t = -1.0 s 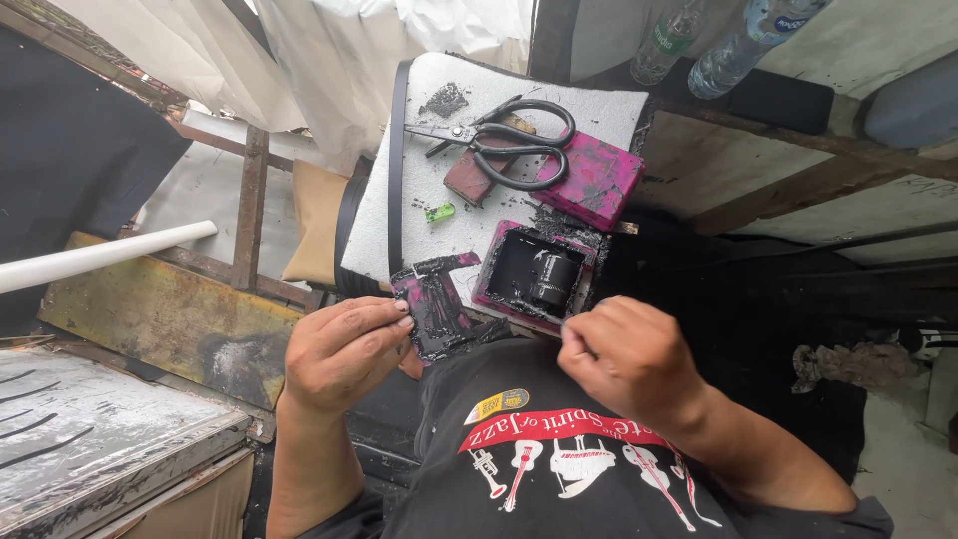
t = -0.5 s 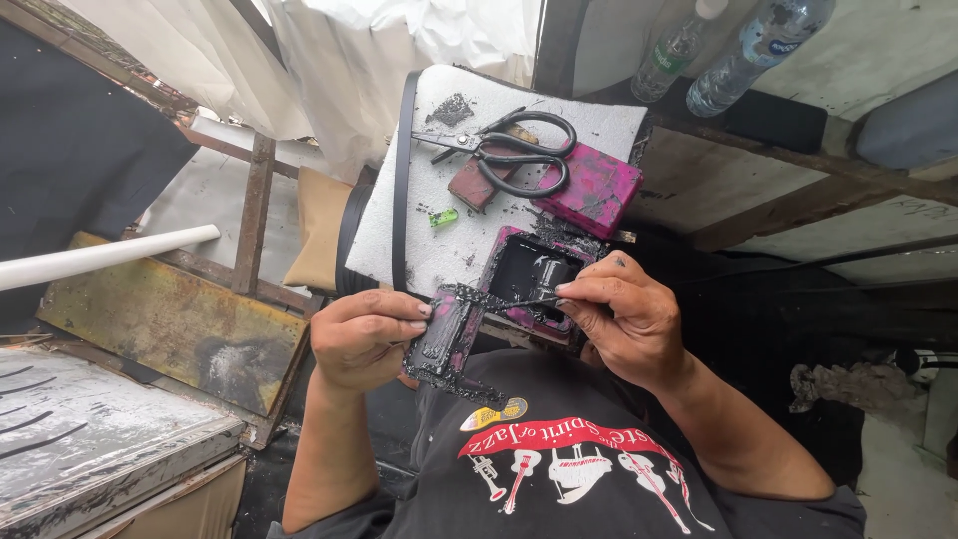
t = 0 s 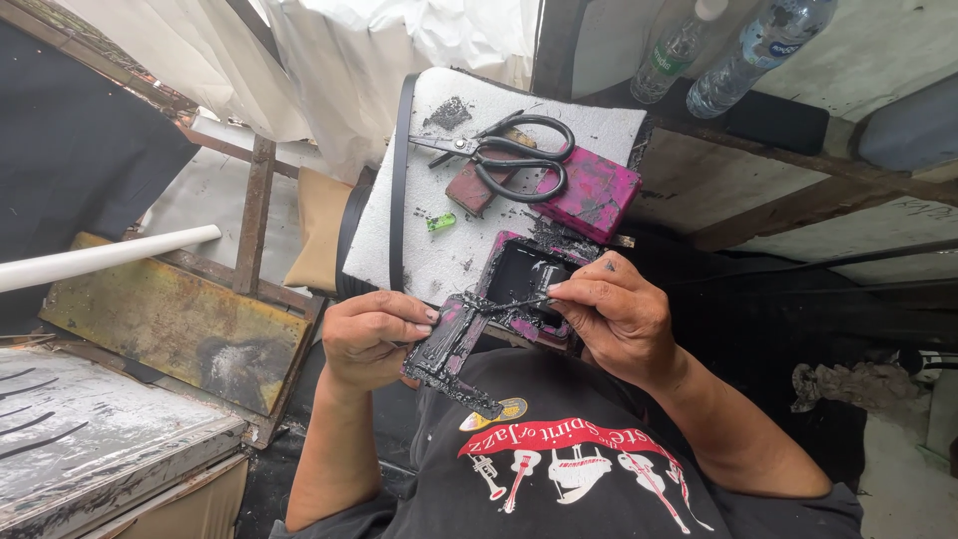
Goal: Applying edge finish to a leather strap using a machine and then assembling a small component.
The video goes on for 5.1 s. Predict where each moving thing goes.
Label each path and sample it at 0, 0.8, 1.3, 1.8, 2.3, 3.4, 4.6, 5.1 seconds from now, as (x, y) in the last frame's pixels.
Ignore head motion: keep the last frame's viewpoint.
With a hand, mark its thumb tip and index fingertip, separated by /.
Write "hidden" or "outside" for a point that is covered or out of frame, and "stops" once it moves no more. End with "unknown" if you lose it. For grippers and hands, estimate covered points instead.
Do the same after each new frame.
black-smeared pink U-shaped cover plate: (448, 343) (416, 333) (421, 337) (444, 355) (448, 350) (455, 352) (423, 302) (443, 284)
thin metal scraping stick: (524, 304) (514, 316) (514, 335) (527, 340) (527, 330) (523, 325) (528, 334) (531, 331)
left hand: (441, 331)/(429, 336) (407, 324)/(394, 323) (409, 335)/(396, 330) (423, 385)/(421, 345) (445, 362)/(431, 341) (444, 370)/(435, 343) (384, 303)/(394, 314) (412, 301)/(421, 307)
right hand: (556, 294)/(549, 292) (523, 338)/(532, 344) (527, 361)/(541, 376) (561, 342)/(556, 342) (561, 329)/(551, 329) (554, 328)/(543, 329) (552, 350)/(553, 354) (552, 346)/(547, 345)

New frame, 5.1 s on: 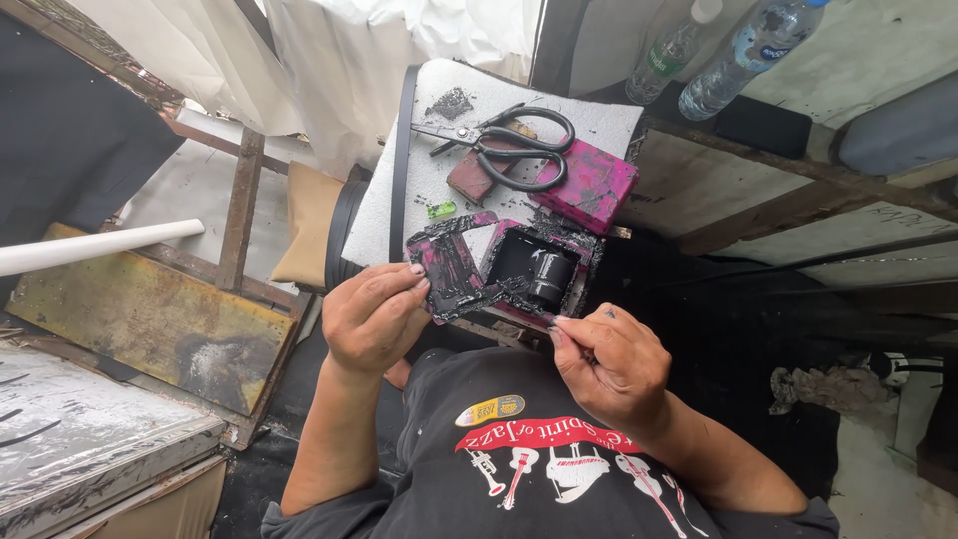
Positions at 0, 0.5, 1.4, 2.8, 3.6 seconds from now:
black-smeared pink U-shaped cover plate: (448, 269) (439, 268) (410, 227) (460, 184) (460, 184)
left hand: (420, 283)/(429, 289) (416, 284)/(423, 286) (383, 236)/(385, 232) (334, 190)/(326, 178) (356, 270)/(368, 246)
right hand: (560, 328)/(555, 327) (555, 338)/(549, 334) (631, 212)/(638, 198) (662, 278)/(666, 267) (656, 269)/(661, 261)

